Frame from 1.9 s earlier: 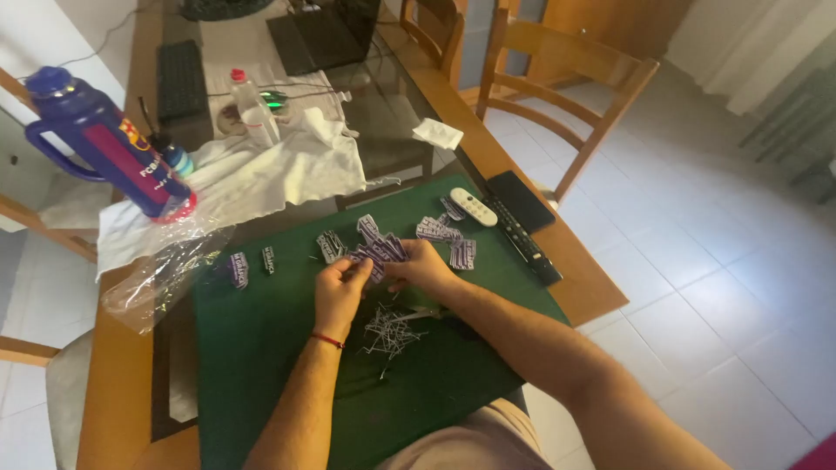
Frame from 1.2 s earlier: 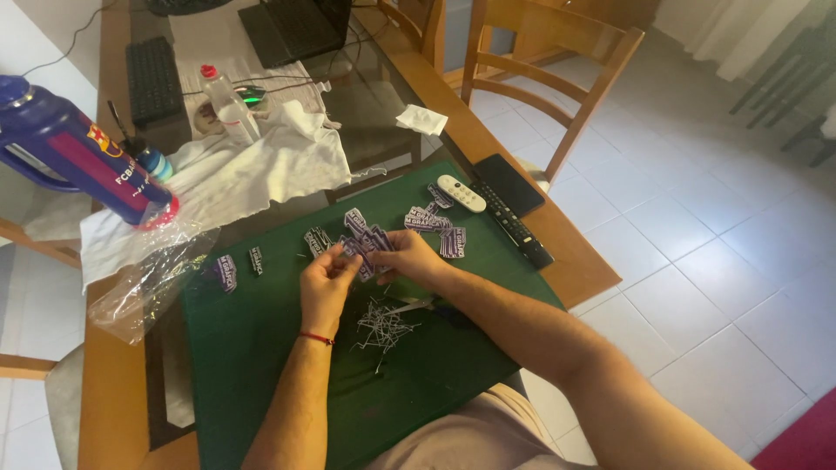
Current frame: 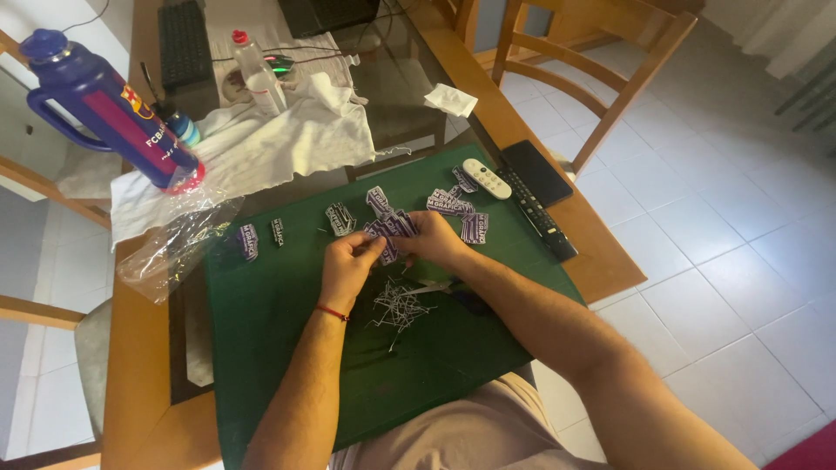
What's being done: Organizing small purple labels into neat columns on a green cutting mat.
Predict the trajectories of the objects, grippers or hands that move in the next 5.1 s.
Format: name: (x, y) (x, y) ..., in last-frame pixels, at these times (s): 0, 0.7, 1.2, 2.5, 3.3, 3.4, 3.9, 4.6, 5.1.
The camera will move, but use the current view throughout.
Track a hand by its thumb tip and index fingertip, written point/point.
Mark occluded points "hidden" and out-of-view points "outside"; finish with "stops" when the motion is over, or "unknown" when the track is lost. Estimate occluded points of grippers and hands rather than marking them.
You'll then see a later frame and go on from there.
left hand: (386, 239)/(382, 247) (373, 231)/(372, 236) (386, 239)/(386, 244) (385, 240)/(382, 240) (371, 232)/(368, 235) (378, 232)/(375, 233) (391, 237)/(388, 234) (370, 229)/(369, 238) (380, 235)/(379, 230)

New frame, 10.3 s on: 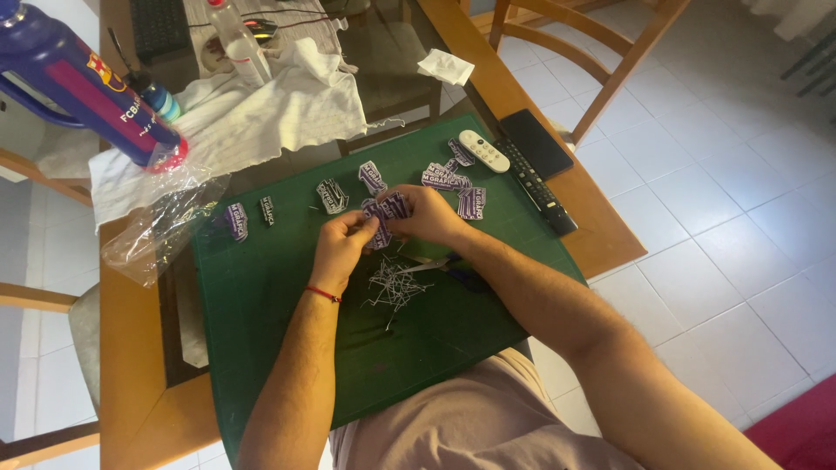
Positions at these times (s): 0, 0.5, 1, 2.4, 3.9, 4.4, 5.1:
left hand: (378, 218)/(379, 217) (363, 208)/(363, 210) (382, 217)/(381, 217) (376, 217)/(374, 218) (378, 216)/(373, 217) (364, 204)/(362, 212) (379, 215)/(376, 211)

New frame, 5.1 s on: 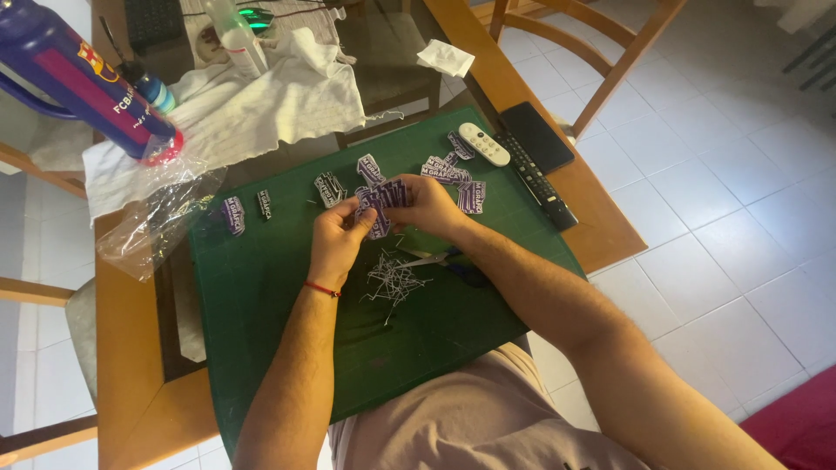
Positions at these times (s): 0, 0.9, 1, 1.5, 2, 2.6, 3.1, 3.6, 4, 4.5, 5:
left hand: (378, 209)/(375, 206) (353, 198)/(352, 210) (361, 197)/(359, 208) (386, 213)/(384, 209) (377, 208)/(378, 208) (386, 208)/(384, 207) (365, 201)/(366, 206) (361, 205)/(370, 210) (357, 208)/(366, 206) (361, 207)/(370, 206) (373, 211)/(380, 204)

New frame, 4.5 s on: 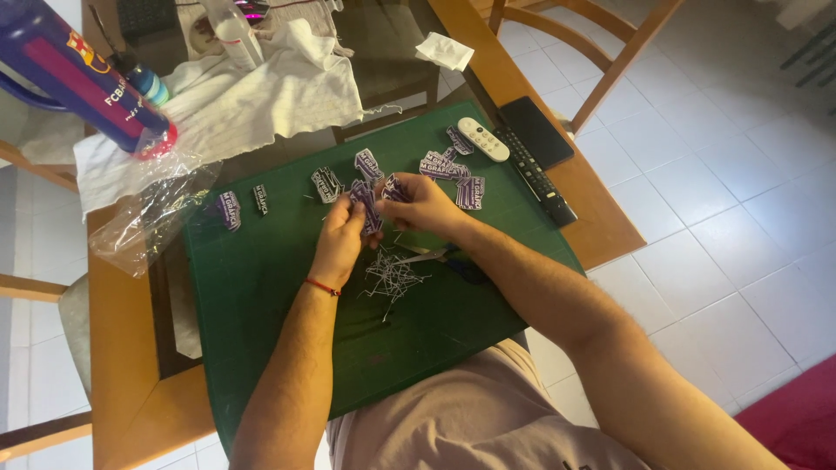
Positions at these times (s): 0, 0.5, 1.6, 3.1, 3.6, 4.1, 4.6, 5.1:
left hand: (359, 202)/(369, 202) (371, 207)/(378, 200) (375, 213)/(371, 182) (364, 198)/(376, 189) (386, 215)/(382, 193) (364, 201)/(362, 193) (386, 210)/(381, 196) (381, 213)/(380, 207)
right hand: (377, 207)/(376, 200) (380, 202)/(371, 184) (379, 215)/(378, 211) (384, 199)/(381, 198) (382, 210)/(377, 198) (387, 204)/(375, 187) (382, 212)/(377, 183) (379, 215)/(377, 190)

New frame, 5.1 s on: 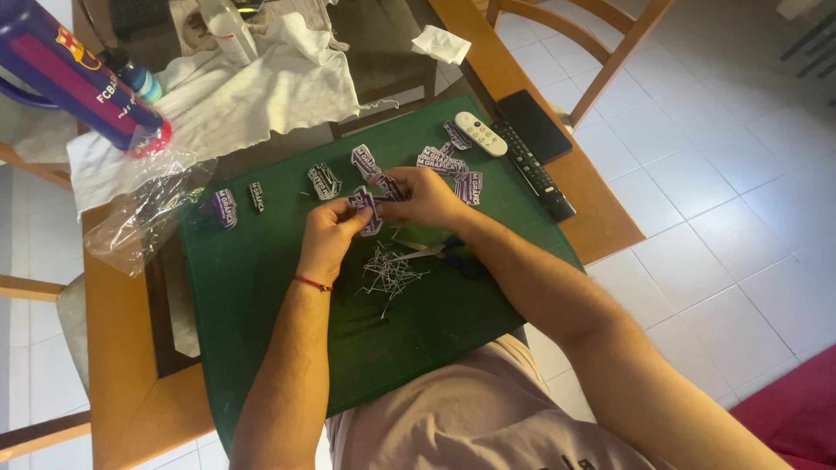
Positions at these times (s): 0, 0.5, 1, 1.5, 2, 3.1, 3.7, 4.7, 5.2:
left hand: (377, 210)/(376, 204) (371, 202)/(368, 196) (352, 195)/(352, 196) (364, 195)/(366, 195) (374, 200)/(368, 197) (368, 195)/(367, 192) (367, 198)/(368, 195) (371, 208)/(371, 184) (371, 205)/(372, 180)
right hand: (375, 212)/(373, 187) (378, 208)/(375, 195) (379, 201)/(369, 189) (387, 185)/(377, 180) (376, 202)/(375, 183) (380, 188)/(379, 184) (370, 210)/(371, 190) (372, 212)/(366, 176) (376, 203)/(369, 169)

